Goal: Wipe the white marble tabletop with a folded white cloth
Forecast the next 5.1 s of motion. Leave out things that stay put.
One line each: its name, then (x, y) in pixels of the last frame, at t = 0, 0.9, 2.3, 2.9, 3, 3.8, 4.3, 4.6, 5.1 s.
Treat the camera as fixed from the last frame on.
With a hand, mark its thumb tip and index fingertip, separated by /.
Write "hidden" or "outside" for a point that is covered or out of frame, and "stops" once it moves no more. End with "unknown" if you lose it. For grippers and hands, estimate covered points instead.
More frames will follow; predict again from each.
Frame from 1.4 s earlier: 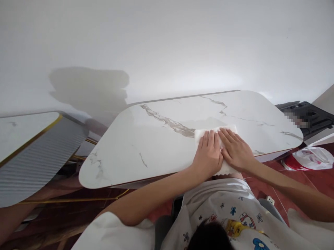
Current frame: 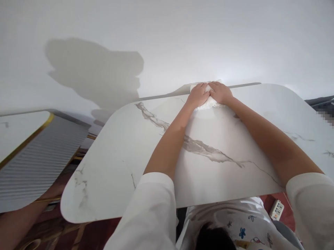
folded white cloth: (208, 97) (211, 116) (186, 107) (185, 100) (185, 100) (184, 158) (175, 155) (173, 125) (165, 104)
left hand: (207, 92)/(210, 85) (209, 114)/(211, 102) (181, 100)/(186, 94) (179, 92)/(185, 86) (180, 93)/(185, 88) (176, 152)/(183, 136) (168, 150)/(175, 135) (165, 116)/(171, 107) (159, 97)/(165, 89)
right hand: (210, 90)/(207, 85) (214, 113)/(211, 101) (186, 101)/(185, 94) (183, 91)/(184, 89) (184, 93)/(184, 89) (183, 155)/(184, 135) (174, 152)/(174, 134) (169, 118)/(171, 108) (164, 96)/(164, 92)

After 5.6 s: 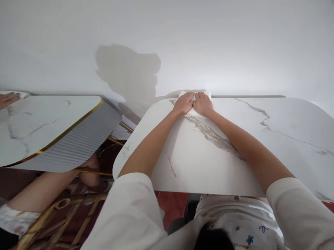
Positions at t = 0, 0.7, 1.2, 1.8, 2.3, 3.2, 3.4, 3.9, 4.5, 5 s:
folded white cloth: (194, 105) (178, 155) (174, 139) (174, 109) (170, 106) (143, 168) (149, 175) (139, 141) (159, 112) (163, 107)
left hand: (191, 101)/(197, 95) (173, 149)/(179, 134) (170, 134)/(177, 121) (169, 104)/(175, 95) (167, 102)/(172, 95) (138, 164)/(142, 146) (143, 171)/(148, 150) (135, 135)/(140, 123) (154, 107)/(159, 98) (160, 103)/(164, 95)
right hand: (195, 100)/(196, 93) (178, 150)/(181, 133) (174, 135)/(176, 122) (173, 103)/(174, 98) (170, 101)/(171, 95) (141, 164)/(142, 145) (147, 170)/(147, 150) (139, 134)/(138, 125) (159, 105)/(158, 99) (163, 102)/(165, 95)

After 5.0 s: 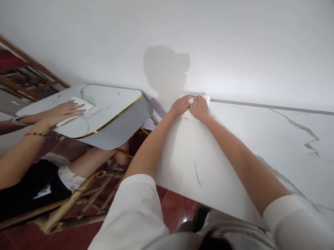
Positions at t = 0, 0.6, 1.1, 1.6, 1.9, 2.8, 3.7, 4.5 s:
folded white cloth: (191, 108) (177, 142) (186, 163) (206, 125) (207, 112) (205, 121) (205, 158) (214, 112)
left hand: (189, 104)/(194, 96) (177, 136)/(181, 124) (184, 156)/(189, 140) (205, 120)/(209, 110) (205, 107)/(210, 100) (203, 116)/(209, 108) (202, 153)/(208, 138) (213, 108)/(218, 100)
right hand: (193, 103)/(195, 97) (178, 137)/(183, 124) (187, 159)/(191, 141) (209, 119)/(209, 112) (209, 107)/(210, 101) (206, 117)/(209, 108) (208, 155)/(209, 139) (218, 108)/(218, 102)

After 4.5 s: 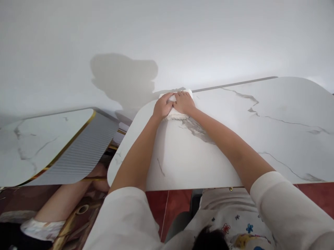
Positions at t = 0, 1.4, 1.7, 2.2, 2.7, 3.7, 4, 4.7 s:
folded white cloth: (175, 106) (173, 135) (175, 158) (181, 134) (185, 105) (184, 107) (184, 123) (191, 146)
left hand: (171, 103)/(175, 94) (167, 131)/(171, 118) (169, 154)/(172, 136) (177, 130)/(181, 116) (182, 99)/(185, 91) (181, 104)/(185, 94) (179, 119)/(182, 108) (186, 141)/(188, 126)
right hand: (175, 101)/(175, 95) (171, 130)/(171, 117) (172, 155)/(173, 137) (180, 129)/(179, 117) (183, 99)/(183, 91) (185, 102)/(184, 93) (183, 119)/(183, 107) (191, 140)/(188, 126)

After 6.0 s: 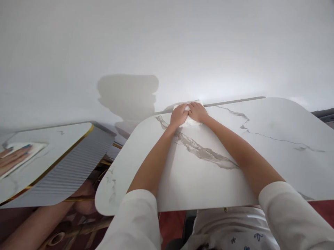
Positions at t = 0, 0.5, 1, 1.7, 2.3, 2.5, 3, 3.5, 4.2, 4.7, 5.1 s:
folded white cloth: (188, 115) (188, 138) (191, 173) (194, 128) (194, 114) (194, 114) (195, 120) (200, 144) (210, 162) (207, 123) (205, 113)
left hand: (186, 111)/(189, 104) (183, 134)/(188, 124) (187, 169)/(189, 151) (190, 126)/(194, 117) (189, 108)/(192, 103) (189, 108)/(193, 103) (192, 116)/(193, 109) (197, 139)/(199, 128) (205, 151)/(208, 141) (204, 113)/(206, 107) (201, 104)/(203, 100)
right hand: (189, 110)/(188, 106) (187, 133)/(186, 123) (191, 169)/(186, 153) (194, 125)/(190, 118) (194, 108)/(192, 104) (194, 108)/(192, 104) (195, 116)/(194, 108) (200, 140)/(198, 130) (210, 150)/(203, 145) (205, 112)/(202, 109) (201, 104)/(203, 100)

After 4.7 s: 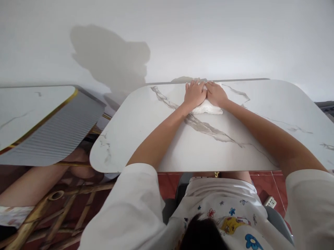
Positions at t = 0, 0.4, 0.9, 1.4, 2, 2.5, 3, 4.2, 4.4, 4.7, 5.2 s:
folded white cloth: (206, 101) (205, 91) (205, 95) (205, 130) (210, 133) (210, 97) (209, 89) (215, 146) (215, 124) (214, 103) (213, 89)
left hand: (204, 89)/(206, 83) (202, 80)/(205, 75) (201, 86)/(205, 82) (199, 122)/(203, 112) (204, 126)/(209, 118) (207, 88)/(209, 83) (206, 80)/(208, 76) (211, 136)/(216, 123) (211, 118)/(215, 111) (210, 95)/(215, 89) (210, 82)/(214, 76)
right hand: (205, 87)/(202, 85) (202, 80)/(204, 76) (205, 87)/(203, 82) (205, 122)/(203, 109) (210, 126)/(207, 115) (210, 89)/(208, 85) (210, 81)/(208, 79) (217, 136)/(212, 122) (216, 119)/(211, 109) (215, 95)/(213, 91) (213, 81)/(211, 80)

